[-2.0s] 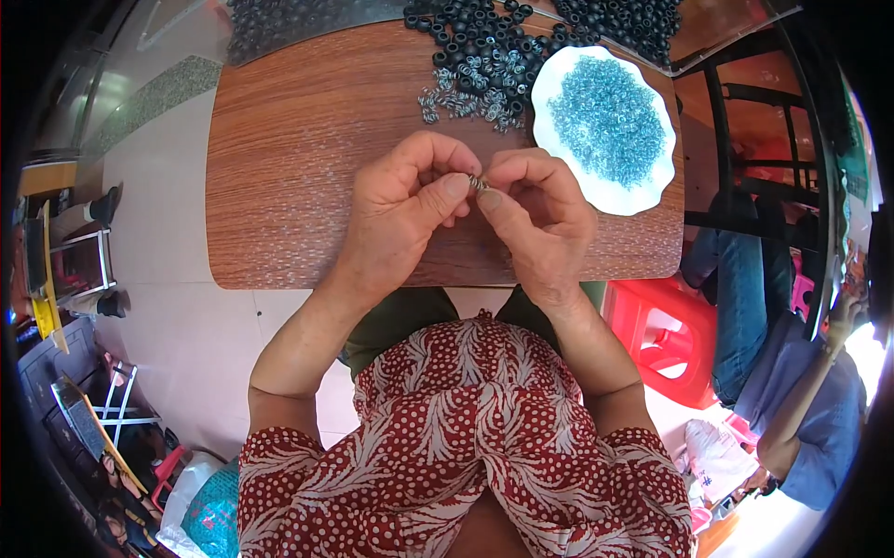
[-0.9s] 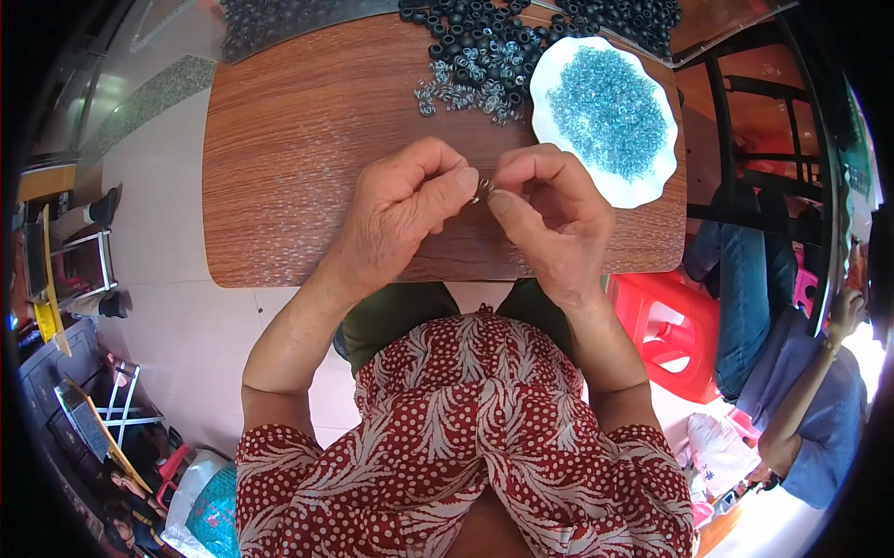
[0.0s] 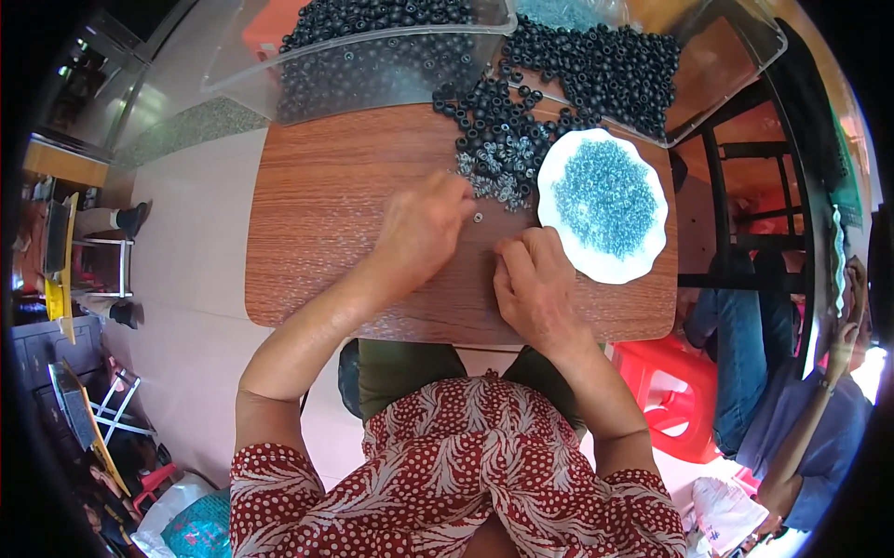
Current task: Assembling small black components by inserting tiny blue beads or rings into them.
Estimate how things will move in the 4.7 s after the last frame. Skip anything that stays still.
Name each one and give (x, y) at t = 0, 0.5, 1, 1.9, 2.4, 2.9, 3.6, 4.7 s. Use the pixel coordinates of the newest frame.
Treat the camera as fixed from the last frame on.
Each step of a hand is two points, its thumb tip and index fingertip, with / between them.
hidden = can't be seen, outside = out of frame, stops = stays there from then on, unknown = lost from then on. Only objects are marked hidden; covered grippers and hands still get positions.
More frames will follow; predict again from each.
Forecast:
round black hollow bead: hidden hidden hidden (432, 204) (454, 233) (454, 252) (485, 282) (499, 254)
left hand: (465, 204)/(463, 192) (432, 119)/(436, 107) (426, 135)/(421, 126) (421, 190)/(443, 190) (440, 227)/(466, 214) (445, 252)/(466, 238) (486, 293)/(489, 270) (492, 250)/(504, 248)
right hand: (510, 262)/(505, 249) (509, 267)/(503, 254) (504, 259)/(505, 253) (515, 258)/(520, 254) (517, 264)/(520, 256) (519, 264)/(521, 258) (510, 292)/(517, 279) (518, 291)/(514, 256)

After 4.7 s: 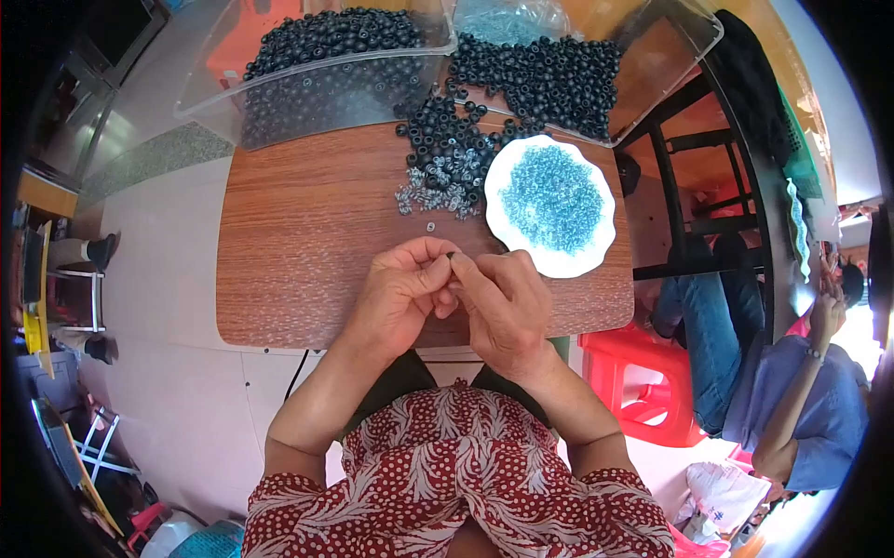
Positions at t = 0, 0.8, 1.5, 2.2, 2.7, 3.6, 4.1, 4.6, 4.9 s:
round black hollow bead: (451, 257) (444, 228) (444, 225) (440, 220) (436, 233) (439, 259) (460, 271) (471, 285) (476, 286)
small black plug insert: hidden hidden hidden hidden (487, 214) (462, 259) (473, 274) (484, 287) (487, 288)
left hand: (444, 253)/(456, 251) (432, 221)/(443, 225) (434, 220)/(445, 223) (430, 217)/(440, 217) (423, 230)/(436, 229) (425, 255)/(439, 252) (447, 272)/(458, 259) (466, 288)/(472, 275) (472, 289)/(477, 278)
right hand: (471, 290)/(464, 256) (515, 101)/(513, 94) (513, 100)/(512, 92) (496, 109)/(493, 104) (492, 214)/(479, 202) (469, 267)/(470, 244) (477, 284)/(479, 263) (487, 292)/(488, 277) (493, 291)/(495, 278)

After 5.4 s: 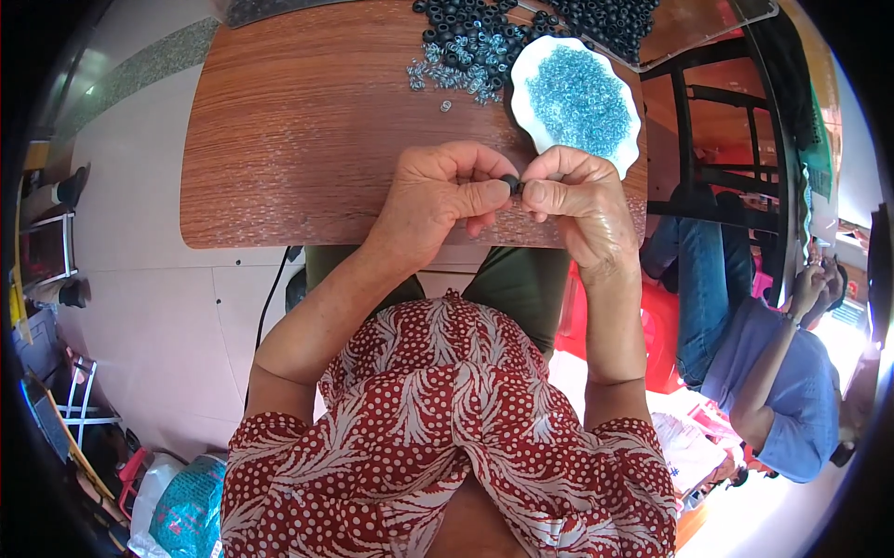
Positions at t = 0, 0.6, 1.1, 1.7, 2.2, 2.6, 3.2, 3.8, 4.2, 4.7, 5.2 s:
small metal spring: (446, 106) (446, 106) (446, 106) hidden hidden hidden hidden (485, 139) (487, 151) (481, 160) hidden
round black hollow bead: (419, 6) (419, 6) (419, 6) (419, 6) (417, 25) (415, 43) (411, 83) (455, 136) (471, 153) (475, 159) (487, 163)
right hand: (526, 186)/(527, 178) (511, 194)/(506, 172) (493, 194)/(495, 176) (447, 113)/(436, 95) (445, 122)/(458, 119) (457, 143)/(468, 137) (473, 131)/(479, 119) (492, 146)/(497, 127) (496, 163)/(502, 142) (492, 173)/(499, 160) (498, 171)/(508, 156)

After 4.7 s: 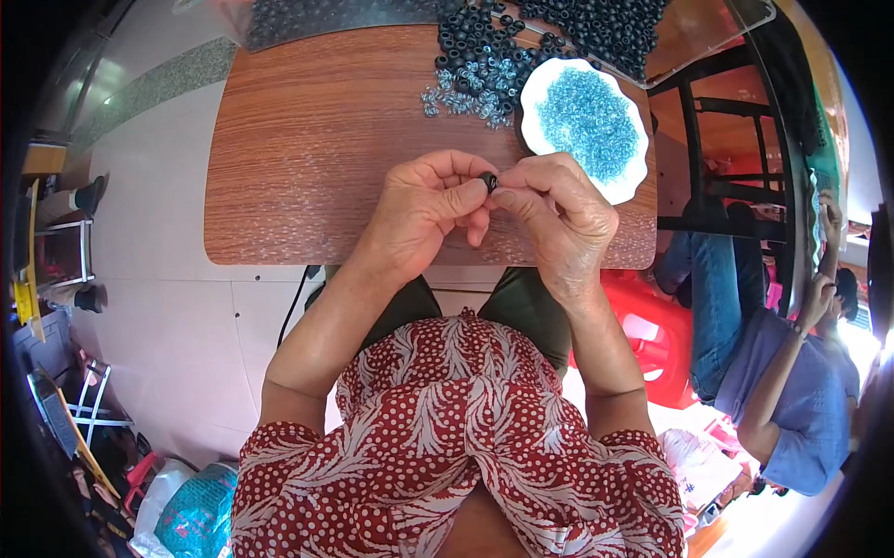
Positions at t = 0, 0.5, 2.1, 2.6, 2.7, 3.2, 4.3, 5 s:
round black hollow bead: (489, 181) (499, 188) (501, 159) (495, 155) (492, 151) (501, 171) (513, 198) (517, 206)
small black plug insert: hidden hidden hidden (549, 48) (555, 78) (537, 167) (525, 200) (527, 208)
left hand: (481, 183)/(493, 169) (493, 190)/(502, 178) (493, 150)/(504, 154) (488, 151)/(498, 151) (487, 148)/(496, 148) (491, 171)/(505, 166) (510, 202)/(516, 190) (514, 205)/(520, 199)
right hand: (506, 195)/(512, 183) (512, 193)/(520, 179) (537, 17)/(521, 10) (555, 51)/(551, 36) (558, 84)/(554, 63) (538, 177)/(538, 152) (537, 206)/(534, 189) (532, 204)/(529, 192)

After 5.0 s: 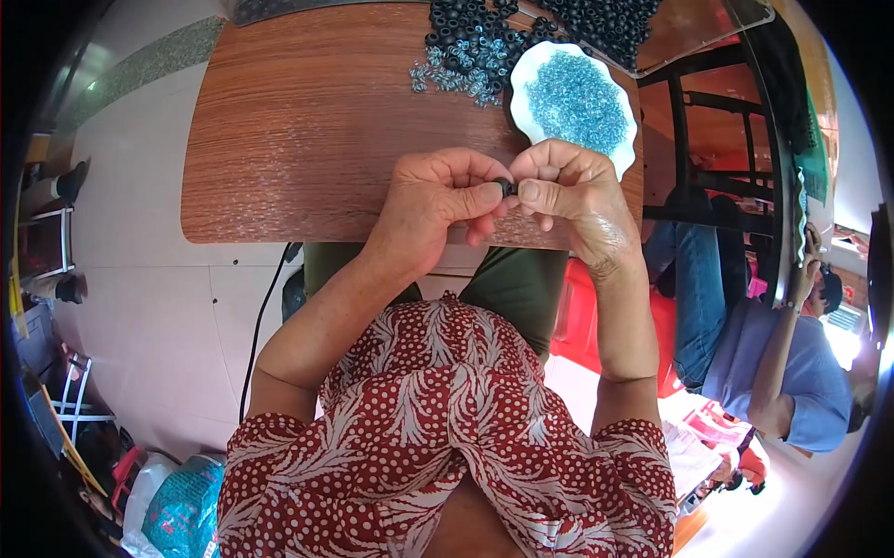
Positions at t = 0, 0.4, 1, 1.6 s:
round black hollow bead: (503, 187) (511, 201) (488, 207) hidden
left hand: (501, 185)/(507, 179) (509, 199)/(517, 192) (488, 206)/(496, 202) unknown
right hand: (519, 184)/(516, 172) (521, 198)/(507, 185) (498, 208)/(489, 198) (555, 25)/(551, 14)

